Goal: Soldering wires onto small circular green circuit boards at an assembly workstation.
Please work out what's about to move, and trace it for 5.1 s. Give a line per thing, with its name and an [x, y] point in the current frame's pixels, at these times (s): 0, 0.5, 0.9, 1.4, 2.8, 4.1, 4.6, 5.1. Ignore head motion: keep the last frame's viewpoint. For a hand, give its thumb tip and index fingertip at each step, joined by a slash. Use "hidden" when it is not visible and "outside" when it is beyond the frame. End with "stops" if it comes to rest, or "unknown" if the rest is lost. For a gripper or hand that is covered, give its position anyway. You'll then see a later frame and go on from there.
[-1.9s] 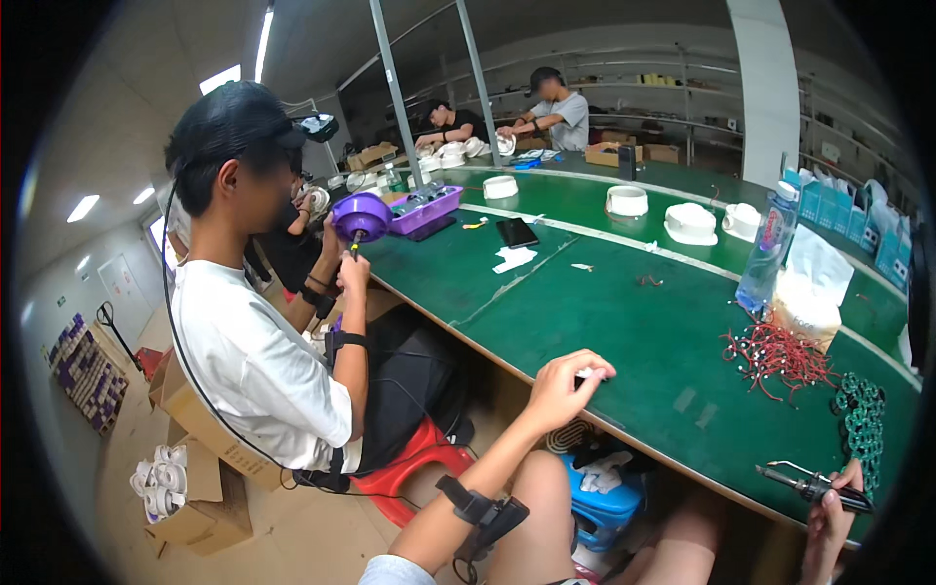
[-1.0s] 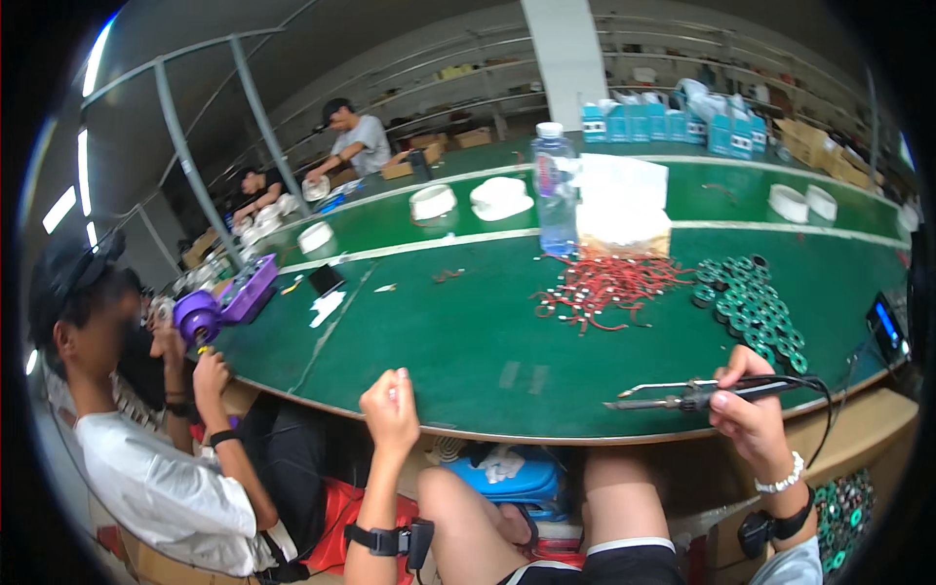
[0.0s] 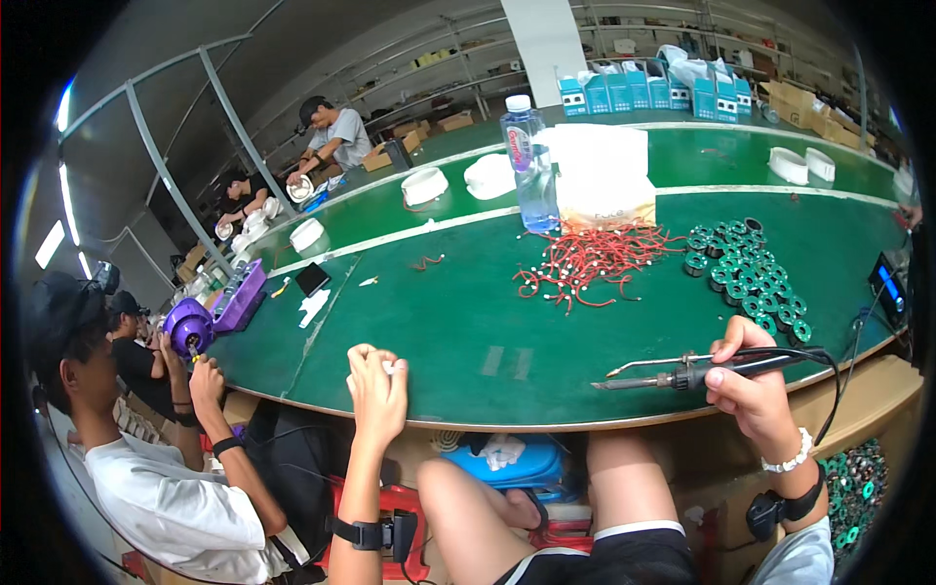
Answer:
black soldering iron: [693, 376] [707, 362] [724, 342] [724, 337] [728, 335] [688, 360] [674, 374] [674, 374]
clear plastic water bottle: [531, 170] [531, 170] [531, 170] [531, 170] [531, 170] [448, 195] [379, 311] [389, 337]
white bottle cap: [518, 102] [518, 102] [518, 102] [518, 102] [518, 102] [383, 120] [259, 204] [279, 250]
crumpled white tissue: [389, 367] [395, 348] stops
short loose red wire: [427, 263] [484, 257] [532, 252] hidden hidden hidden hidden hidden
left hand: [399, 364]/[386, 358] [443, 262]/[423, 239] [520, 249]/[504, 232] [585, 240]/[560, 232] [540, 264]/[542, 234] [458, 187]/[432, 180] [380, 314]/[362, 272] [403, 365]/[375, 306]
right hand: [708, 374]/[732, 358] [718, 363]/[739, 351] [740, 338]/[760, 332] [744, 335]/[761, 326] [742, 335]/[760, 325] [720, 358]/[707, 359] [722, 393]/[707, 391] [695, 440]/[701, 427]

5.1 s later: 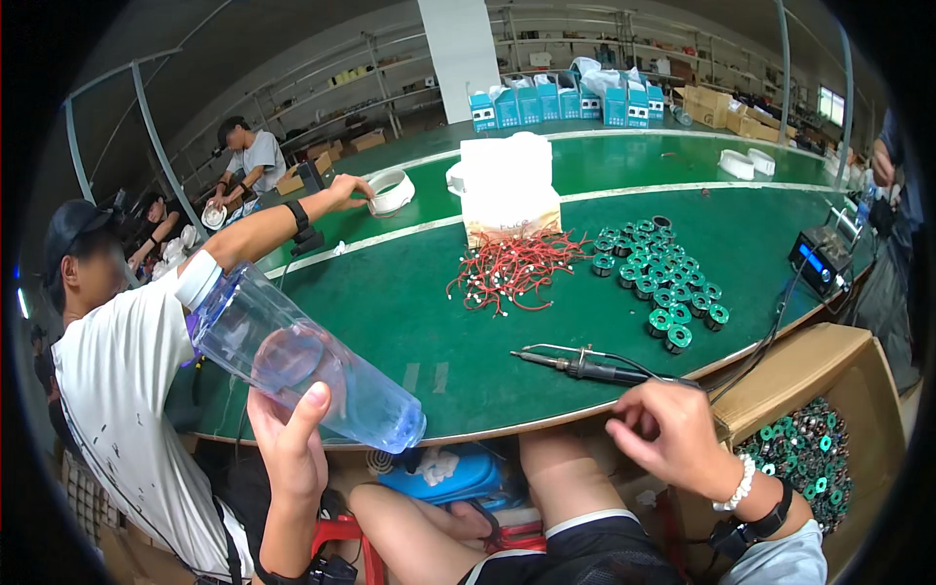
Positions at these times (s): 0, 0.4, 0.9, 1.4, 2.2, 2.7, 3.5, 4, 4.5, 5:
clear plastic water bottle: [304, 360] [318, 396] [327, 415] [351, 421] [467, 536] [483, 573] [529, 554] [598, 494] [578, 481] [550, 547]
white bottle cap: [197, 279] [208, 321] [221, 345] [255, 346] [493, 539] [635, 511] [827, 397] [878, 377] [875, 378] [862, 375]
left hand: [321, 387]/[290, 331] [338, 429]/[304, 364] [347, 457]/[312, 385] [373, 462]/[338, 391] [486, 552]/[442, 490] [496, 559]/[482, 516] [555, 580]/[553, 545] [616, 541]/[642, 532] [637, 546]/[651, 564] outside/[566, 558]
right hand: [622, 428]/[626, 416] [628, 390]/[625, 369] [639, 398]/[634, 384] [631, 402]/[636, 387] [639, 491]/[648, 427] outside/[581, 569] [862, 366]/[802, 396] [901, 351]/[872, 369] [898, 351]/[867, 369] [885, 345]/[857, 369]

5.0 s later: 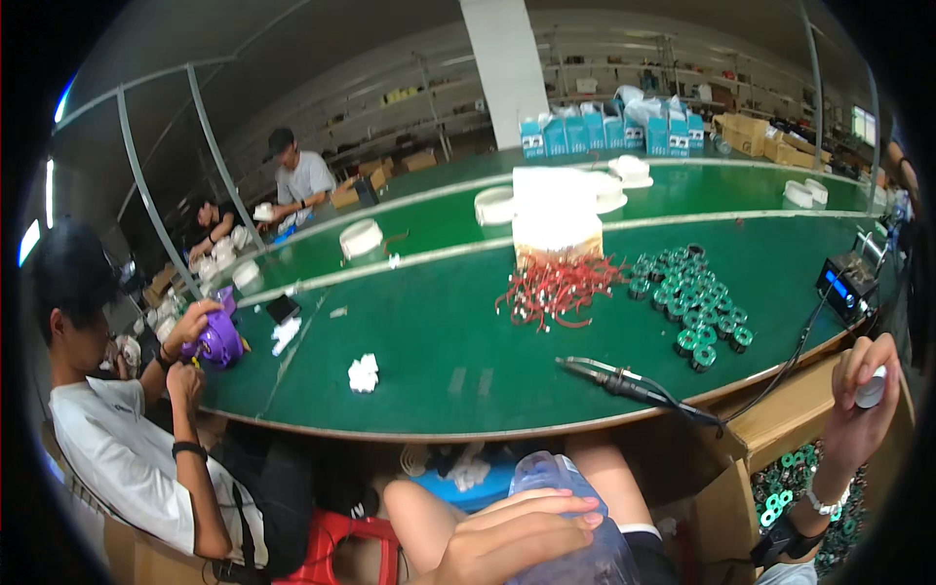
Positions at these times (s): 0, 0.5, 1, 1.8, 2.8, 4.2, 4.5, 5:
clear plastic water bottle: [570, 526] [521, 540] [507, 507] [501, 502] [498, 505] stops
white bottle cap: [870, 389] [872, 388] [744, 454] [649, 515] [649, 514] [643, 515] stops
left hand: [575, 570]/[584, 535] [546, 547]/[528, 505] [529, 519]/[503, 496] [523, 513]/[493, 493] stops
right hand: [892, 359]/[865, 383] [881, 358]/[863, 386] [739, 455]/[724, 484] [632, 533]/[647, 535] [636, 531]/[650, 535] [628, 532]/[641, 539] stops

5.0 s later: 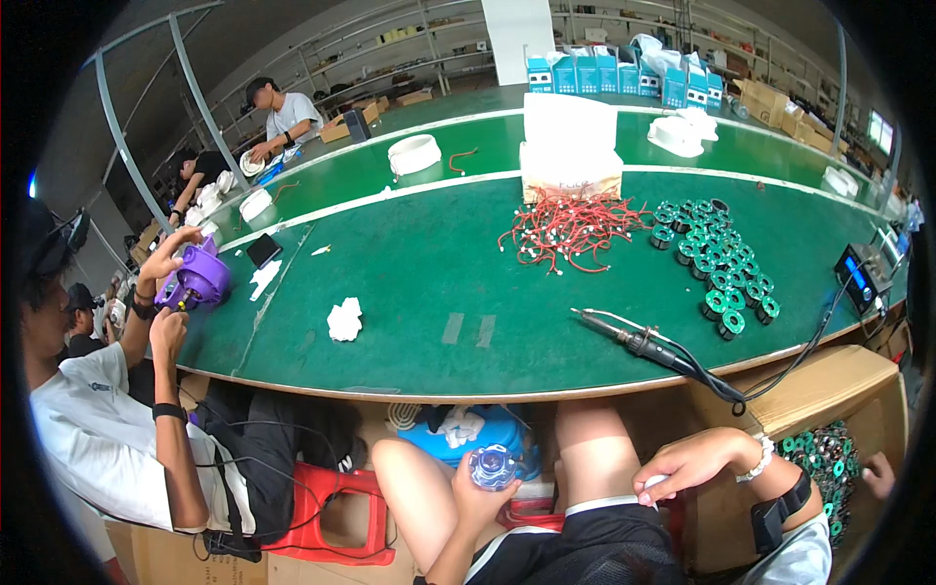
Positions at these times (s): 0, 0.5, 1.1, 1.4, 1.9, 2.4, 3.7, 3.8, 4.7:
clear plastic water bottle: [493, 469] [498, 474] [558, 544] [563, 538] [386, 571] outside [550, 544] [550, 544] [527, 557]
white bottle cap: [655, 483] [656, 483] [658, 489] [661, 488] [658, 489] [655, 489] outside outside hidden
left hand: [519, 479]/[490, 458] [522, 484]/[491, 461] [574, 567]/[572, 535] [571, 575]/[578, 560] outside unknown
right hand: [642, 502]/[651, 507] [642, 501]/[650, 507] [634, 479]/[651, 502] [634, 477]/[651, 498] [640, 474]/[649, 494] [633, 471]/[648, 492] outside outside [546, 566]/[577, 548]

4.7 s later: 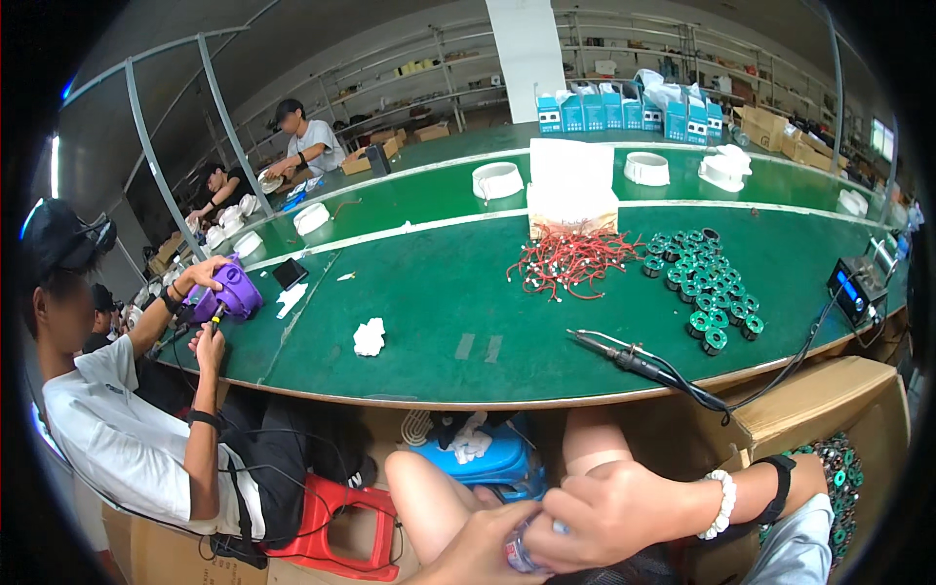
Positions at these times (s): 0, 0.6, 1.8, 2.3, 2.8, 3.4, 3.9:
clear plastic water bottle: [526, 547] [522, 567] [467, 202] [484, 196] [494, 188] [502, 181] [502, 181]
white bottle cap: hidden hidden [436, 119] [471, 131] [481, 124] [492, 121] [492, 121]
left hand: [548, 566]/[546, 524] outside/[559, 571] [487, 204]/[447, 178] [510, 185]/[469, 170] [506, 192]/[464, 174] [464, 217]/[464, 215] [445, 293]/[453, 272]
right hand: [542, 547]/[570, 529] outside/[576, 569] [693, 420]/[667, 465] [675, 413]/[659, 461] [681, 421]/[663, 463] [666, 436]/[670, 433] [658, 423]/[665, 420]

